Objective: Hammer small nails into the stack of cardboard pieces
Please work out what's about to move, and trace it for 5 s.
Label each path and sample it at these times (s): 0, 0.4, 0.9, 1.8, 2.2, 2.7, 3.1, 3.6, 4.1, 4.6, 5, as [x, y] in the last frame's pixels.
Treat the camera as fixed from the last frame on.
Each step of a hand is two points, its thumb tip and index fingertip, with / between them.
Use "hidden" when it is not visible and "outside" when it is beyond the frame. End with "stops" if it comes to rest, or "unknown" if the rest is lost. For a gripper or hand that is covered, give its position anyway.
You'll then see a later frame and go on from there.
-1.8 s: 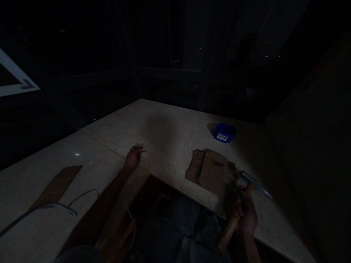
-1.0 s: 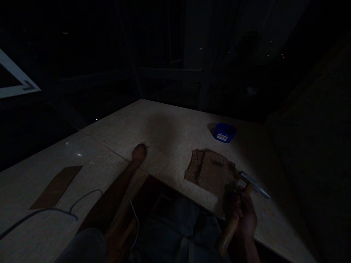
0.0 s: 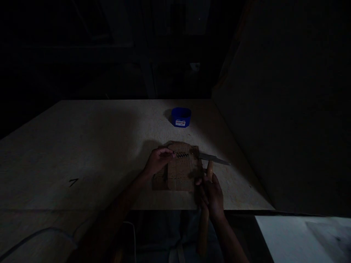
wooden-handled hammer: [207, 190] [200, 185] [201, 186] [202, 178] [196, 176] [194, 177] [203, 177] [208, 181] [216, 186] stops
left hand: [176, 156]/[173, 155] [175, 156]/[176, 155] [176, 156]/[178, 156] [176, 157]/[179, 157] [176, 158]/[178, 160] [176, 158]/[178, 161] [177, 158]/[178, 157] [179, 160]/[178, 156] [164, 155]/[163, 150] [80, 185]/[79, 178] [72, 186]/[79, 182]
right hand: [206, 177]/[201, 175] [197, 177]/[192, 173] [196, 178]/[193, 173] [193, 171]/[190, 161] [187, 171]/[184, 161] [185, 171]/[181, 163] [194, 167]/[192, 161] [205, 169]/[203, 165] [214, 174]/[211, 168] [216, 177]/[214, 172] [215, 179]/[213, 171]

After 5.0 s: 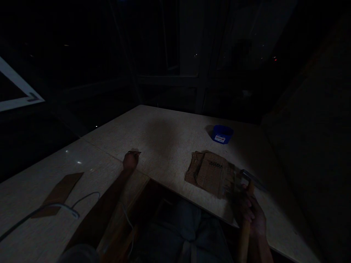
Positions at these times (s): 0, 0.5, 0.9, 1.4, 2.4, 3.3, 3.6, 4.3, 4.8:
wooden-handled hammer: [248, 205] [246, 207] [246, 207] [241, 200] [233, 197] [225, 178] [224, 178] [225, 179] [232, 188]
small dark nail: [139, 152] [166, 148] [207, 155] [210, 160] stops
left hand: [138, 154]/[140, 154] [164, 151]/[165, 150] [209, 157]/[205, 158] [209, 161]/[208, 162] stops
right hand: [246, 195]/[246, 189] [244, 192]/[243, 188] [244, 191]/[242, 186] [237, 187]/[236, 184] [228, 184]/[228, 180] [217, 171]/[216, 164] [216, 172]/[214, 165] [218, 171]/[215, 165] [231, 175]/[229, 172]

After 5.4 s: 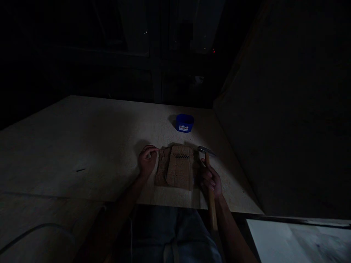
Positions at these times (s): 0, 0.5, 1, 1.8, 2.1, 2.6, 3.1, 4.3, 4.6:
wooden-handled hammer: [210, 181] [213, 180] [212, 182] [209, 184] [208, 185] [208, 184] [205, 183] [201, 180] [195, 175]
small dark nail: [81, 169] hidden hidden [133, 152] [151, 155] [172, 150] [176, 151] [175, 155] [174, 155]
left hand: [155, 152]/[159, 152] [93, 170]/[91, 162] unknown
right hand: [207, 166]/[205, 162] [210, 169]/[210, 162] [209, 171]/[209, 162] [205, 169]/[203, 164] [204, 169]/[202, 164] [204, 168]/[201, 164] [200, 169]/[198, 164] [195, 167]/[193, 165] [188, 170]/[185, 161]

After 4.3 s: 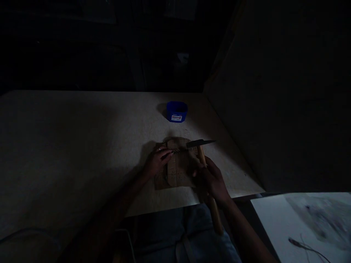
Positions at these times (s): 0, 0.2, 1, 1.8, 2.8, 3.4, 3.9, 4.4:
wooden-handled hammer: [207, 175] [203, 173] [195, 172] hidden [220, 187] [220, 188] [223, 189] [227, 193]
left hand: [172, 154]/[173, 152] [172, 154]/[174, 153] [171, 154]/[173, 155] [172, 154]/[173, 153] [177, 155]/[176, 149] [174, 153]/[175, 151] [158, 155]/[158, 145] [159, 169]/[150, 159]
right hand: [199, 163]/[196, 159] [194, 169]/[188, 159] [183, 166]/[177, 158] unknown

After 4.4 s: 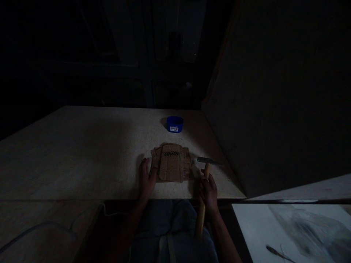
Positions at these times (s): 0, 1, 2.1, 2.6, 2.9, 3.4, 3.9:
wooden-handled hammer: [205, 188] [217, 199] [171, 165] [175, 165] [178, 164] stops
stack of cardboard pieces: [171, 163] [208, 159] stops
left hand: [154, 166]/[149, 159] [190, 161]/[188, 154] [162, 161]/[164, 160] [165, 161]/[167, 162] [171, 164]/[173, 165] [175, 167]/[173, 160] [176, 174]/[174, 161]
right hand: [202, 174]/[202, 172] [215, 200]/[214, 184] [165, 159]/[171, 151] [169, 159]/[176, 151] [177, 156]/[180, 150] [179, 154]/[181, 148] [174, 161]/[177, 158]

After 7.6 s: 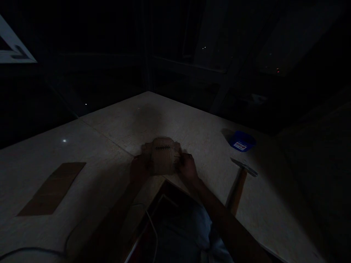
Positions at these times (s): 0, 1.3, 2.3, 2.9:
right hand: [178, 161]/[177, 156] [168, 151]/[163, 153] [170, 136]/[167, 136] [163, 149]/[163, 148]

